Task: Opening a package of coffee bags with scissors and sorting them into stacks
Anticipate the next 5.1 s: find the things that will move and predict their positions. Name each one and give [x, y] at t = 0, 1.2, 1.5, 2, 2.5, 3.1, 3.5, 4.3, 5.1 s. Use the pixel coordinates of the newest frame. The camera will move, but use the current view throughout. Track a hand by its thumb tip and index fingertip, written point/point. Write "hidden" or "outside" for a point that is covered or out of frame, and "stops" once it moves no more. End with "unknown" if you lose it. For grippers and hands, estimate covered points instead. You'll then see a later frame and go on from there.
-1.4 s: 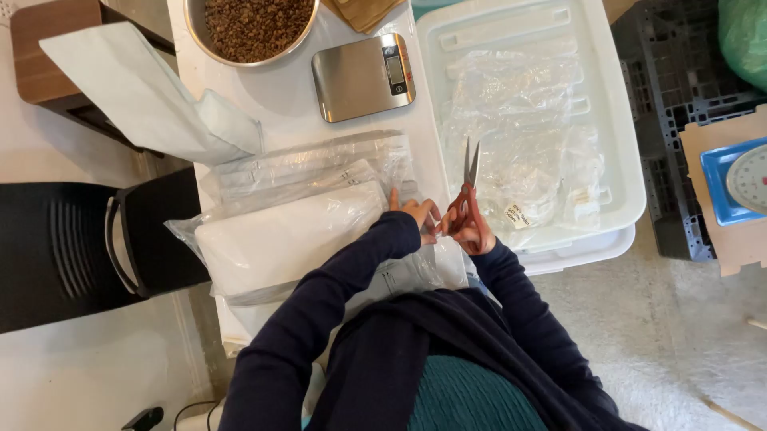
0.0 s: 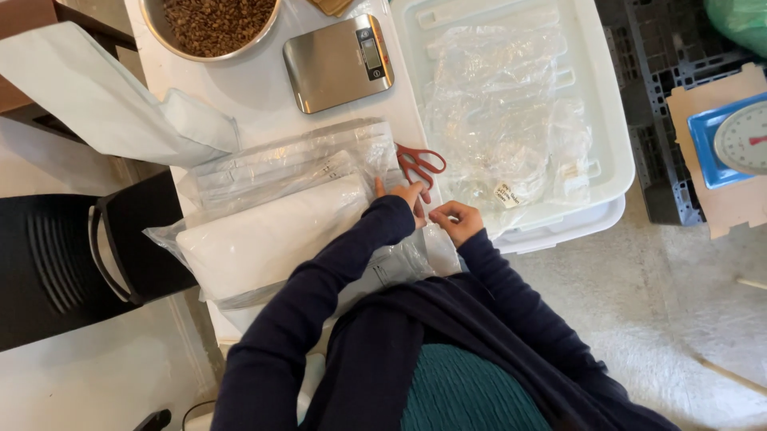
clear plastic package of coffee bags: [300, 233] [299, 230] [290, 232] [308, 229] [323, 228] stops
left hand: [422, 224]/[424, 206] [399, 259]/[393, 257] [397, 285]/[384, 297] [435, 227]/[425, 231] [458, 252]/[462, 247] [449, 239]/[451, 223] [453, 250]/[450, 243] [408, 170]/[391, 136] [400, 164]/[392, 159]
right hand: [429, 214]/[432, 212] [388, 208]/[390, 211] [360, 204]/[361, 203] [509, 117]/[506, 90] [471, 177]/[485, 160] [487, 179]/[456, 183] [441, 238]/[421, 241] [423, 183]/[417, 165] [416, 185]/[415, 180]

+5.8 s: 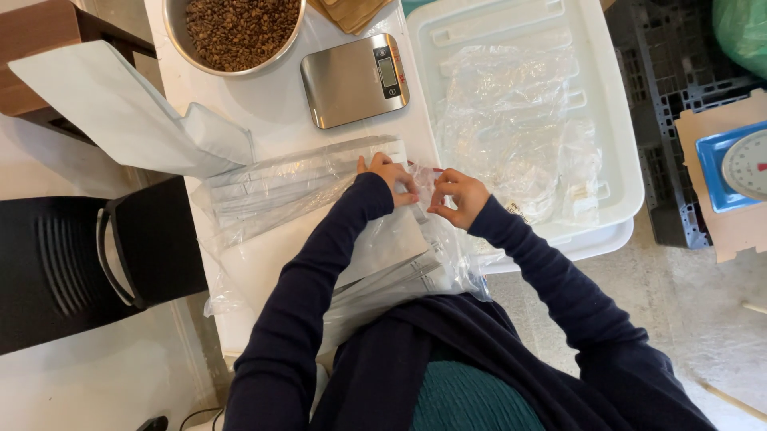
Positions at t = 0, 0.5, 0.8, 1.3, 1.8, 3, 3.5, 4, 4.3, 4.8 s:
left hand: [417, 200]/[413, 196] [417, 197]/[413, 195] [418, 196]/[413, 194] [419, 195]/[412, 195] [420, 194]/[412, 194] [422, 175]/[414, 161] [440, 188]/[432, 186] [439, 220]/[436, 223] [427, 213]/[425, 171] [422, 214]/[426, 215]
right hand: [428, 208]/[433, 205] [426, 208]/[423, 198] [426, 210]/[429, 211] [426, 212]/[426, 214] [419, 216]/[417, 209] [468, 181]/[467, 185] [462, 182]/[460, 183] [467, 182]/[463, 182] [464, 182]/[461, 180] [448, 196]/[446, 198]

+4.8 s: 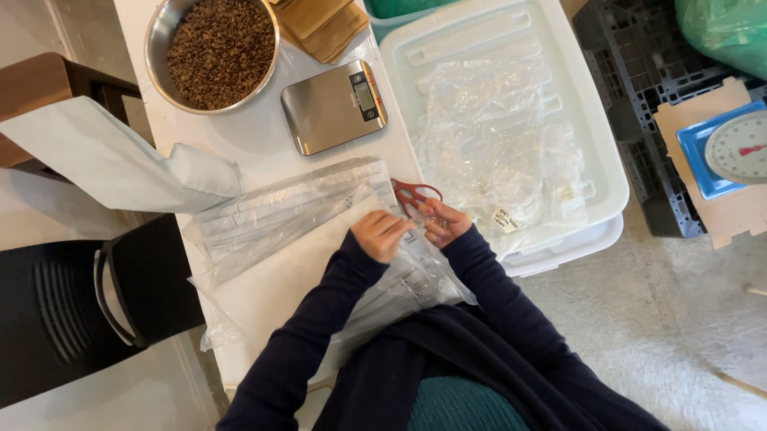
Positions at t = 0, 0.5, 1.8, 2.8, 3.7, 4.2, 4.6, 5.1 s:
small clear plastic scrap: hidden hidden [419, 251] [445, 282] [284, 205] [263, 138] stops
left hand: [407, 224]/[411, 224] [412, 286]/[412, 285] [427, 256]/[419, 248] [441, 289]/[439, 271] [294, 256]/[262, 247] [306, 243]/[296, 241] [299, 240]/[291, 238] [309, 250]/[301, 247]
right hand: [434, 204]/[432, 206] [433, 187]/[430, 189] [437, 272]/[409, 248] [450, 299]/[447, 295] [286, 202]/[284, 206] [264, 133]/[262, 131] [267, 143]/[272, 123] [280, 143]/[281, 118]

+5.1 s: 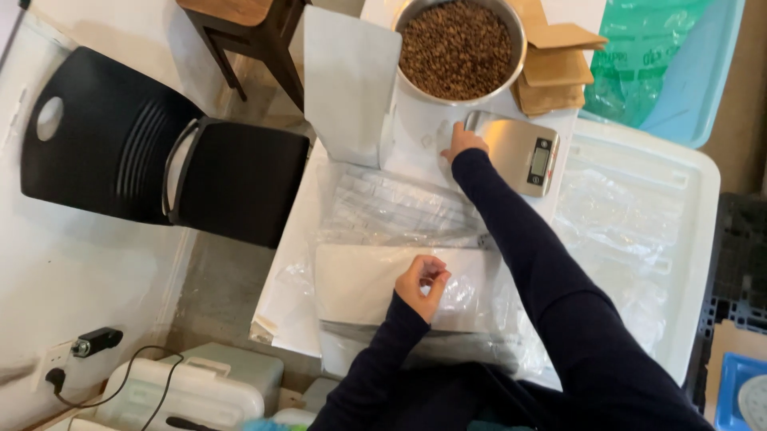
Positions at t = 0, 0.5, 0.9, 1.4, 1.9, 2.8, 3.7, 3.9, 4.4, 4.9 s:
clear plastic package of coffee bags: [401, 281] [401, 281] [410, 278] [407, 278] [410, 285] [414, 275] [403, 268] [408, 273] [412, 265] [418, 244]
stack of white coffee bags: hidden hidden hidden hidden hidden hidden hidden hidden [522, 367] [528, 332]
left hand: [447, 274]/[441, 267] [452, 331]/[444, 311] [350, 312]/[310, 300] [349, 319]/[314, 311] [357, 319]/[317, 311] [350, 301]/[316, 295] [325, 286]/[310, 283] [309, 287]/[316, 293] [325, 265]/[327, 267] [326, 234]/[329, 237]
right hand: [442, 153]/[458, 134] [548, 249]/[558, 265] [503, 343]/[536, 303] [495, 287]/[509, 280] [485, 333]/[528, 299] [463, 361]/[462, 348] [413, 342]/[415, 330] [433, 350]/[435, 337] [473, 352]/[472, 359] [470, 324]/[472, 319]

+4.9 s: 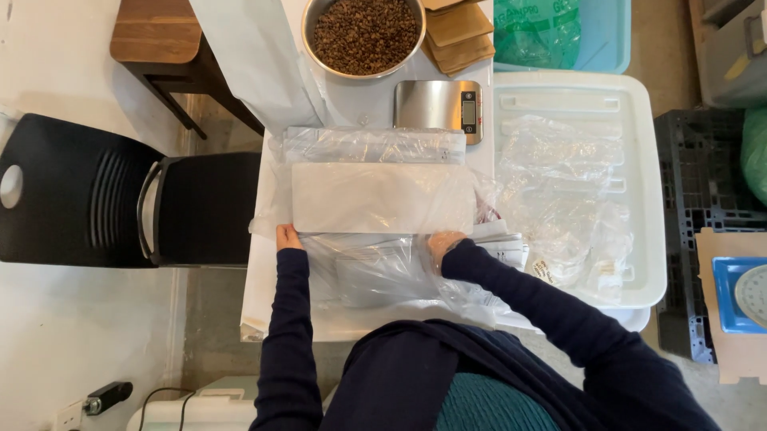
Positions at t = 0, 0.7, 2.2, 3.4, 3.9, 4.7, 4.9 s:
clear plastic package of coffee bags: [381, 213] [369, 219] [340, 218] stops
stack of white coffee bags: [485, 254] [640, 262] [424, 259] [405, 211] [408, 219] [396, 220] [396, 221]
single white bag: hidden [546, 276] [533, 251] hidden hidden hidden hidden
left hand: [287, 218]/[292, 222] [290, 238]/[269, 239] [400, 258]/[405, 250] [397, 200]/[389, 184] [424, 203]/[381, 177] [412, 202]/[376, 178] [411, 202]/[377, 178]
right hand: [433, 261]/[434, 257] [710, 293]/[690, 280] [536, 275]/[566, 257] [403, 194]/[400, 187] [416, 222]/[411, 190] [448, 229]/[441, 201] [448, 215]/[445, 196]

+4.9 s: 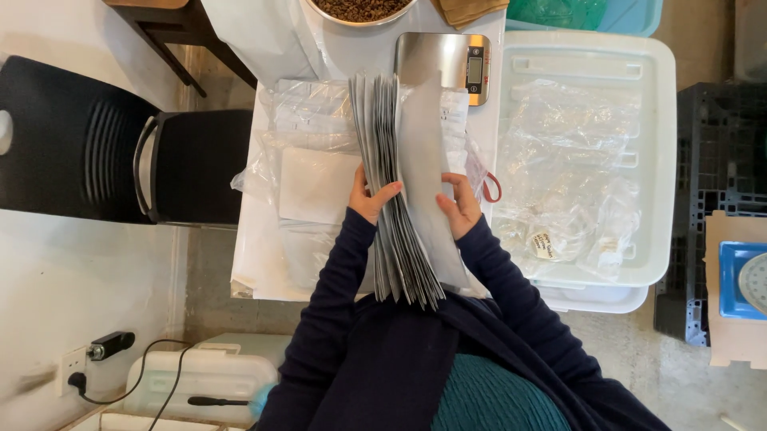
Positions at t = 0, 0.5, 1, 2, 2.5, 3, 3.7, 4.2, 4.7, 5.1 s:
stack of white coffee bags: [388, 198] [382, 196] [379, 195] [380, 195] [378, 196] [377, 197] [378, 195] [376, 194] [371, 192] [372, 199]
second stack of white coffee bags: hidden hidden hidden hidden hidden hidden hidden hidden [432, 191] [583, 210]
left hand: [404, 179]/[371, 152] [398, 185]/[368, 155] [387, 193]/[360, 165] [392, 190]/[366, 157] [393, 190]/[362, 158] [391, 176]/[365, 151] [393, 177]/[366, 150] [397, 175]/[363, 149] [381, 185]/[356, 163] [371, 192]/[351, 169]
right hand: [443, 194]/[441, 174] [409, 214]/[408, 198] [432, 205]/[414, 178] [402, 213]/[401, 190] [392, 220]/[394, 194] [390, 224]/[395, 191] [411, 216]/[397, 199] [383, 237]/[397, 198] [425, 189]/[432, 176] [583, 211]/[594, 203]

